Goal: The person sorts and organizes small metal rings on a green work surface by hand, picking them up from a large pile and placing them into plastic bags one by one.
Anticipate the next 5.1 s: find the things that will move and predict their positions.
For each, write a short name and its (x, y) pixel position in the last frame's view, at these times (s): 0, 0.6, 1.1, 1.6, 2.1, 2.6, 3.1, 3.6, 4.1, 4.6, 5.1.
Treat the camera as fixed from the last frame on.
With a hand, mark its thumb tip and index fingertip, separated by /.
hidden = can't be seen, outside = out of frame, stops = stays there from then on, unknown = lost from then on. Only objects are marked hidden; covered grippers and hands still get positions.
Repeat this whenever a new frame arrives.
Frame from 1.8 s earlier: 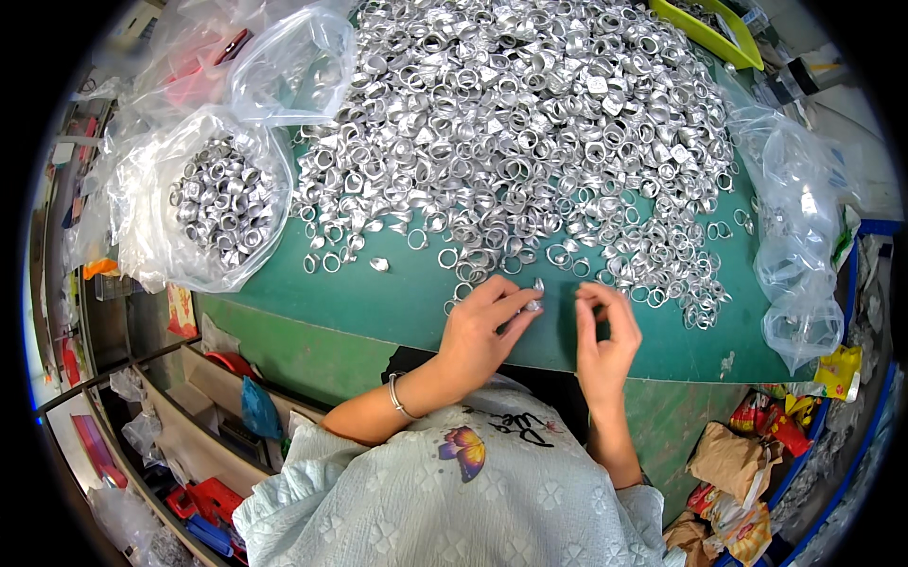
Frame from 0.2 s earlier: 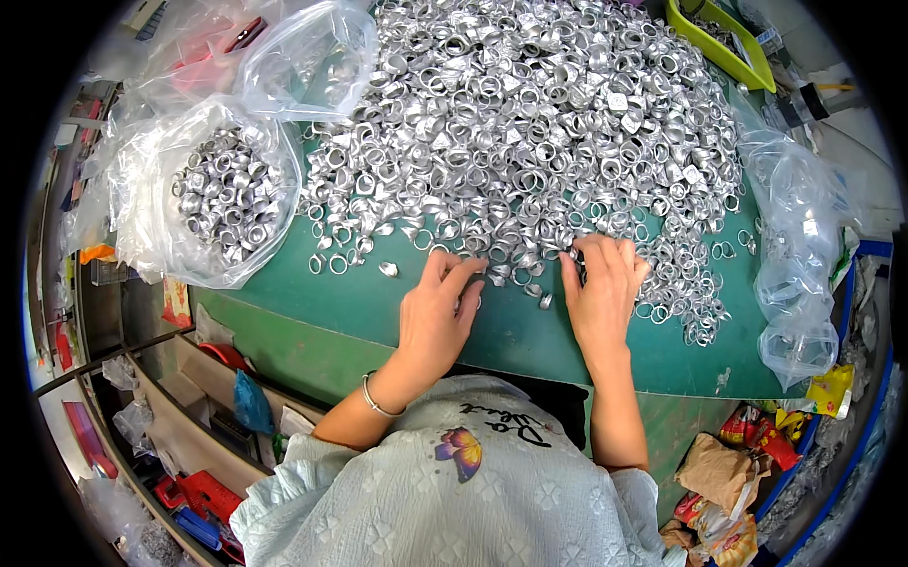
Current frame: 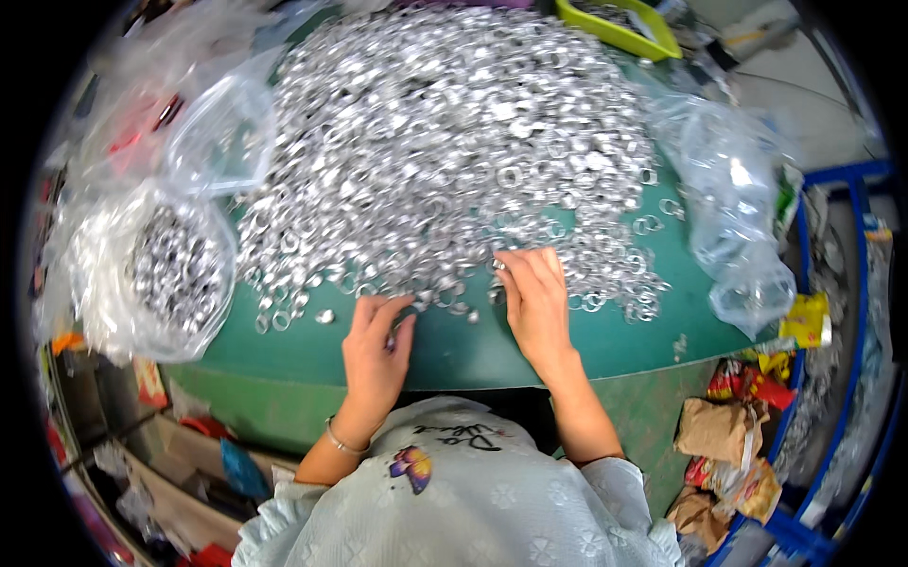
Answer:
bunch of silver rings: (392, 339) (410, 345) (432, 341) (456, 336) (481, 331) hidden hidden hidden (473, 338) (472, 354) (472, 332)
silver signet ring: hidden hidden hidden hidden hidden hidden (582, 258) (552, 276) (546, 319) (559, 338) (564, 332)
chunky silver ring: hidden hidden hidden hidden hidden hidden hidden (491, 247) (506, 306) (515, 324) (521, 316)
left hand: (408, 320)/(409, 300) (435, 334)/(447, 327) (466, 288)/(481, 260) (475, 306)/(492, 285) (522, 331)/(523, 309) (466, 270)/(476, 257) (488, 222)/(476, 212) (475, 242)/(490, 243) (500, 301)/(516, 298) (499, 315)/(508, 322) (500, 327)/(512, 298)
right hand: (509, 272)/(507, 255) (716, 250)/(728, 238) (496, 318)/(495, 280) (528, 245)/(533, 245) (526, 308)/(513, 316) (535, 255)/(539, 255) (590, 242)/(574, 241) (523, 267)/(511, 262) (511, 310)/(509, 288) (520, 322)/(516, 301) (521, 314)/(522, 295)

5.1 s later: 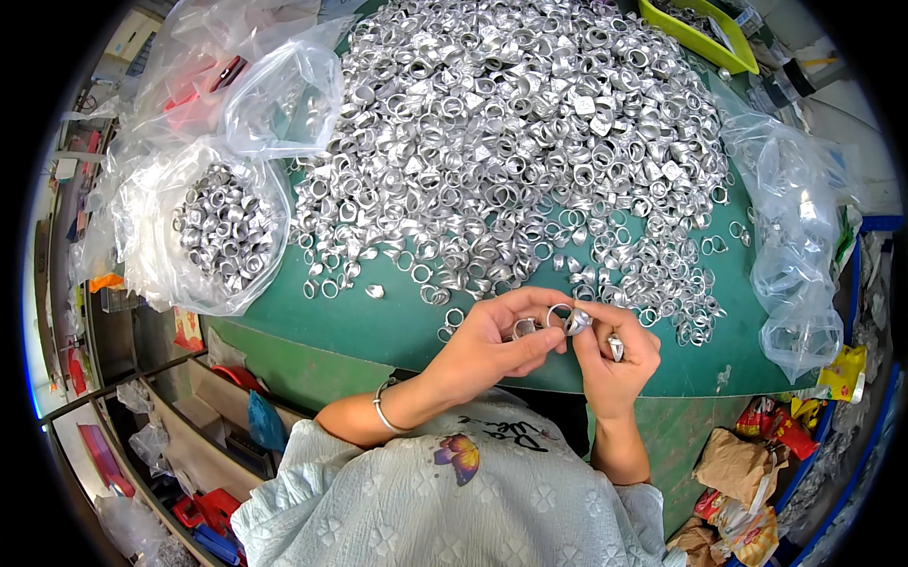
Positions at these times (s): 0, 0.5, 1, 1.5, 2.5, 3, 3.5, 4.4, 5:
bunch of silver rings: (524, 330) (498, 278) (524, 338) (523, 347) (527, 351) (552, 353) (533, 342) (535, 368) (535, 382)
silver signet ring: (616, 346) (621, 345) (613, 354) (616, 368) (619, 360) (588, 377) (614, 360) (597, 387) (600, 386)
chunky silver ring: (576, 322) (583, 319) (574, 338) (570, 351) (585, 339) (583, 333) (582, 328) (578, 348) (583, 355)
left hand: (553, 331)/(569, 302) (523, 274)/(521, 229) (567, 365)/(573, 320) (565, 375)/(576, 330) (562, 371)/(561, 271) (542, 356)/(563, 273) (541, 367)/(564, 248) (528, 370)/(561, 325) (528, 382)/(543, 325)
right hand: (576, 320)/(581, 300) (582, 319)/(586, 298) (567, 334)/(572, 314) (568, 339)/(576, 327) (571, 352)/(580, 345) (538, 362)/(545, 344) (568, 345)/(574, 336) (556, 358)/(567, 348) (561, 363)/(570, 355)

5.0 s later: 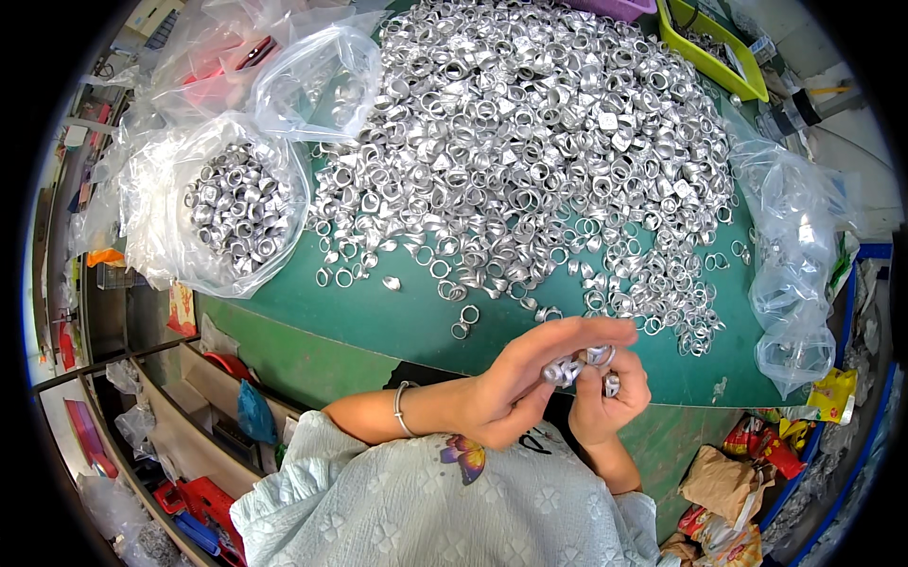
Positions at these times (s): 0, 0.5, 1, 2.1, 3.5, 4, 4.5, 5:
bunch of silver rings: (562, 371) (559, 371) (557, 376) (557, 363) (520, 309) (519, 303) (518, 324) (521, 330)
silver signet ring: (611, 384) (609, 377) (608, 377) (600, 368) (577, 305) (601, 327) (609, 346) (619, 342)
chunky silver ring: (597, 354) (597, 353) (595, 353) (587, 339) hidden (558, 293) (563, 316) (568, 328)
left hand: (548, 375)/(581, 313) (539, 369)/(568, 294) (534, 365)/(564, 293) (554, 378)/(590, 305) (537, 305)/(548, 283) (551, 301)/(561, 284) (550, 318)/(566, 298) (557, 331)/(575, 304)
right hand: (576, 361)/(585, 353) (574, 358)/(581, 353) (573, 359)/(580, 351) (567, 350)/(578, 337) (597, 300)/(571, 305) (589, 331)/(588, 295) (581, 348)/(616, 316) (597, 346)/(622, 313)

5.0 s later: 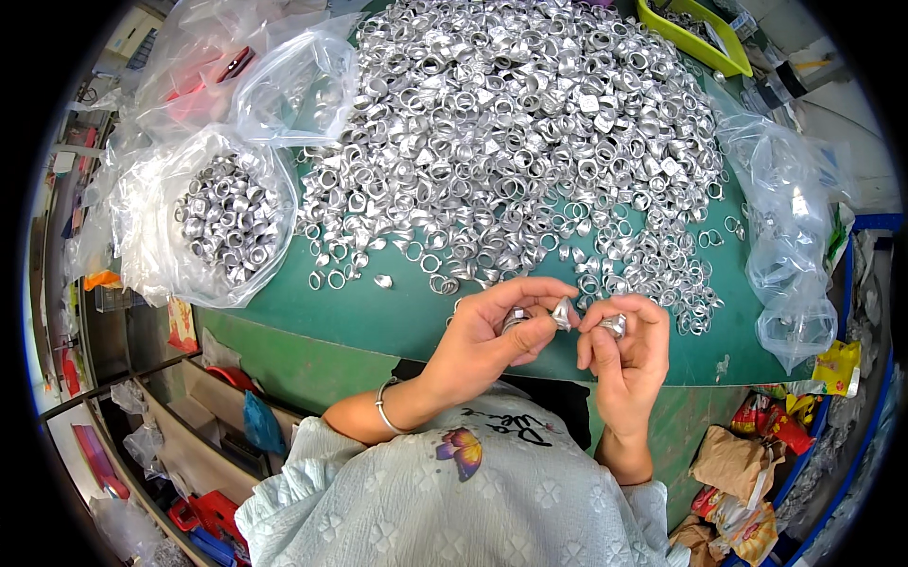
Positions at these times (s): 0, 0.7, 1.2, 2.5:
bunch of silver rings: (514, 319) (518, 326) (533, 338) (499, 298)
silver signet ring: (614, 325) (578, 322) (569, 336) (581, 247)
left hand: (550, 317)/(567, 289) (555, 337)/(568, 298) (560, 356)/(562, 263) (534, 288)/(541, 265)
right hand: (593, 330)/(615, 295) (565, 339)/(574, 322) (559, 351)/(567, 336) (586, 242)/(587, 236)

